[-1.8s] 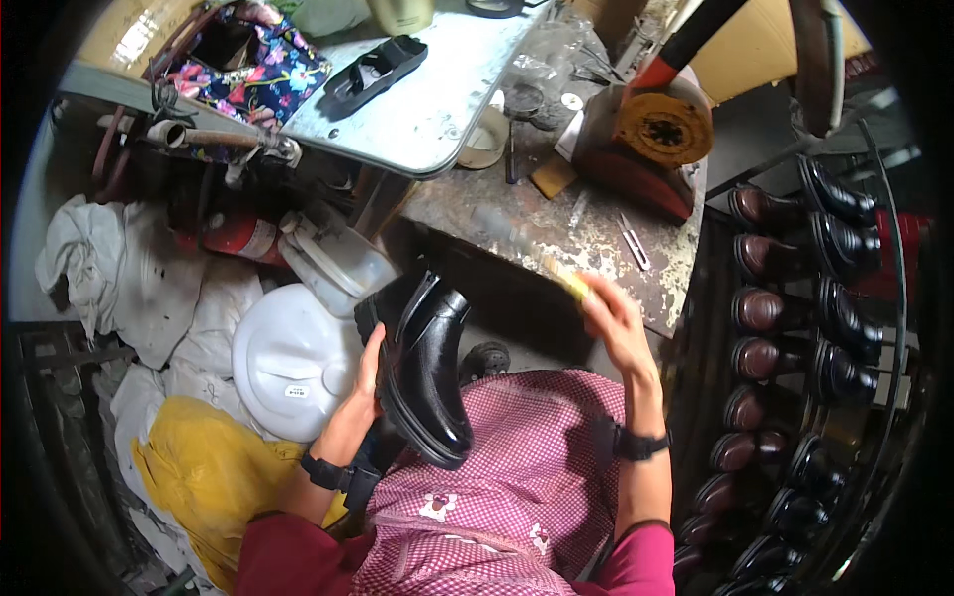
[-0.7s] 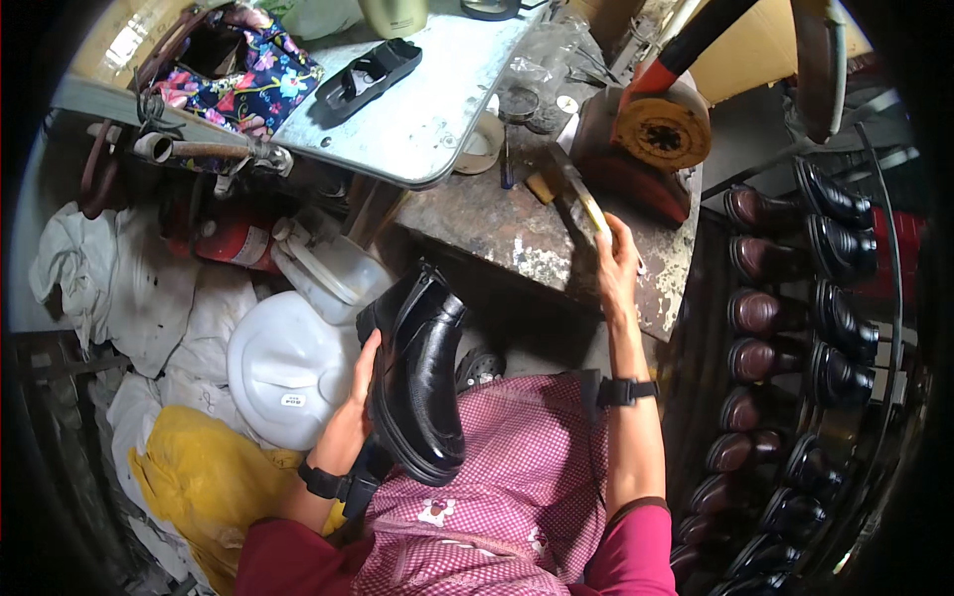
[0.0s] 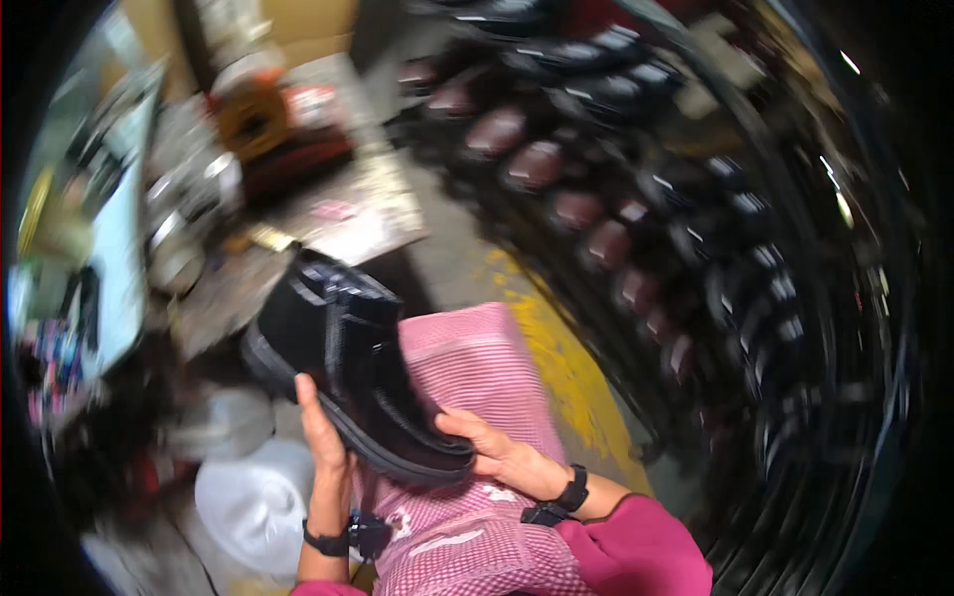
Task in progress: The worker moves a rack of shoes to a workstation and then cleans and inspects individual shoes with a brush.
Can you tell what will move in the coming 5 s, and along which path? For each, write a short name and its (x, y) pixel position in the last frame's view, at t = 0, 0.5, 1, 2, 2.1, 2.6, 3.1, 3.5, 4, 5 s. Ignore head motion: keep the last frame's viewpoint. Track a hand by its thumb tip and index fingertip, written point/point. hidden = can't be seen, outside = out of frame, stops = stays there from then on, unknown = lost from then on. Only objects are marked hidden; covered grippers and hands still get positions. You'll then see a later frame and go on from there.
black leather ankle boot: (355, 370) (664, 383) (764, 420) (778, 386) stops
black leather ankle boot: hidden (775, 358) (775, 358) (778, 352) (770, 369) (625, 345) (592, 344) (610, 353) (703, 392) (775, 370)
left hand: (300, 383)/(328, 364) (528, 366)/(536, 340) (557, 379)/(553, 379) (556, 386)/(551, 382) (553, 386)/(549, 381) (624, 426)/(607, 394) (573, 411)/(566, 378) (563, 401)/(553, 360) (638, 443)/(651, 384) (551, 385)/(553, 378)
right hand: (442, 421)/(412, 413) (655, 469)/(656, 435) (745, 446)/(757, 456) (768, 368)/(761, 375) (748, 398)/(747, 402) (605, 455)/(632, 445) (605, 388)/(613, 379) (597, 418)/(598, 416) (648, 443)/(687, 429) (768, 386)/(769, 377)

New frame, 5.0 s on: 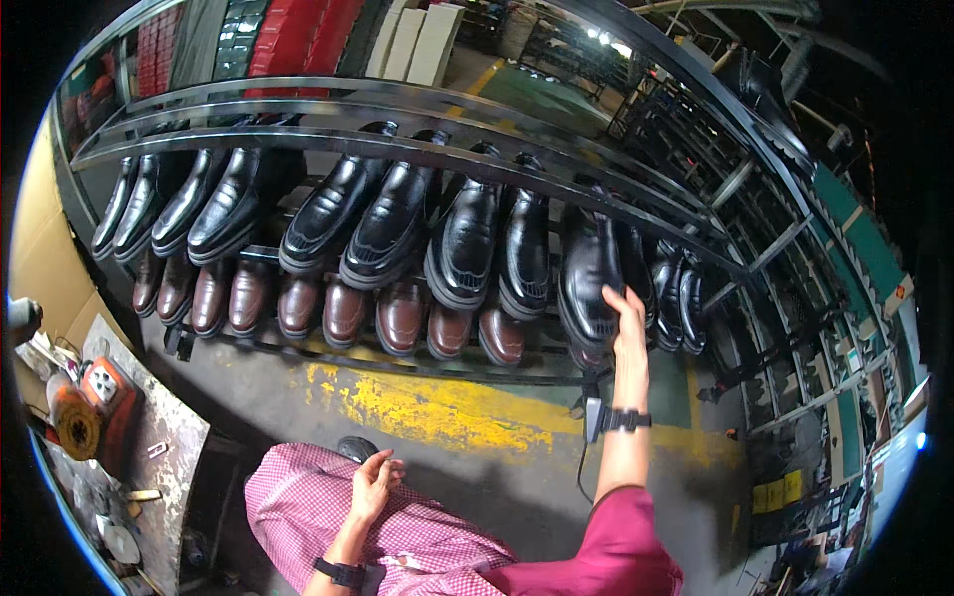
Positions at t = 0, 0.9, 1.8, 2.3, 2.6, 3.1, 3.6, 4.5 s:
black leather ankle boot: (590, 276) (580, 256) stops
black leather ankle boot: (525, 250) (539, 270) (365, 409) (362, 416) (368, 409) (393, 436) (357, 432) (110, 345)
left hand: (387, 462)/(391, 452) (384, 461)/(387, 450) (360, 445)/(300, 430) (363, 444)/(299, 432) (369, 435)/(298, 414) (401, 481)/(315, 438) (372, 471)/(286, 443) (87, 365)/(85, 385)
right hand: (606, 291)/(604, 277) (558, 251)/(563, 243) (397, 473)/(417, 454) (411, 453)/(414, 451) (421, 426)/(423, 423) (459, 405)/(457, 388) (411, 388)/(418, 352) unknown

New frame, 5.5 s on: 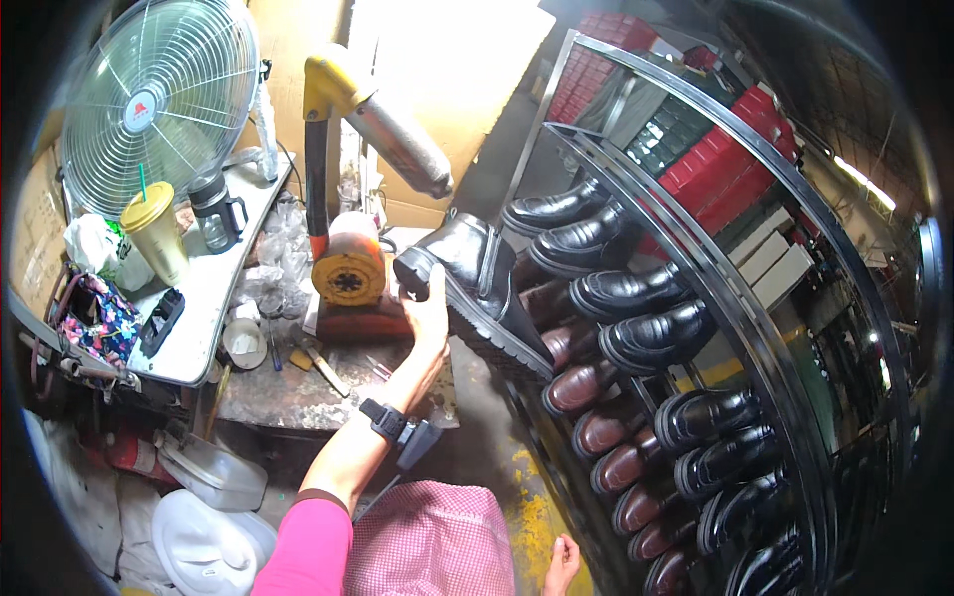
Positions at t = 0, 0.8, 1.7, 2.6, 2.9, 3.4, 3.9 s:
black leather ankle boot: (475, 291) (483, 346) (473, 249) (642, 543) outside (745, 544) (753, 529)
left hand: (435, 270)/(414, 268) (418, 364)/(446, 367) (441, 498)/(449, 493) (424, 486)/(432, 487) (426, 481)/(434, 481) (425, 482)/(431, 481) (420, 486)/(426, 486)
right hand: (559, 540)/(563, 535) (517, 400)/(491, 399) (497, 279)/(471, 277) outside outside (733, 569)/(744, 565) (750, 541)/(766, 547)

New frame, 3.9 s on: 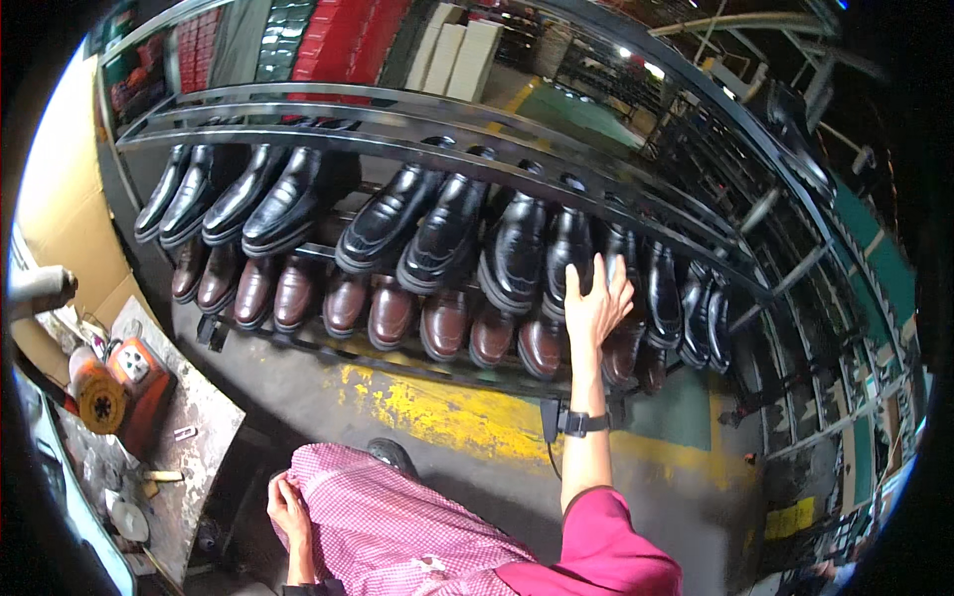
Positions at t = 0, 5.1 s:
yellow-handled brush: (160, 475) (283, 568)
right hand: (576, 269)/(605, 259) (297, 519)/(290, 519)

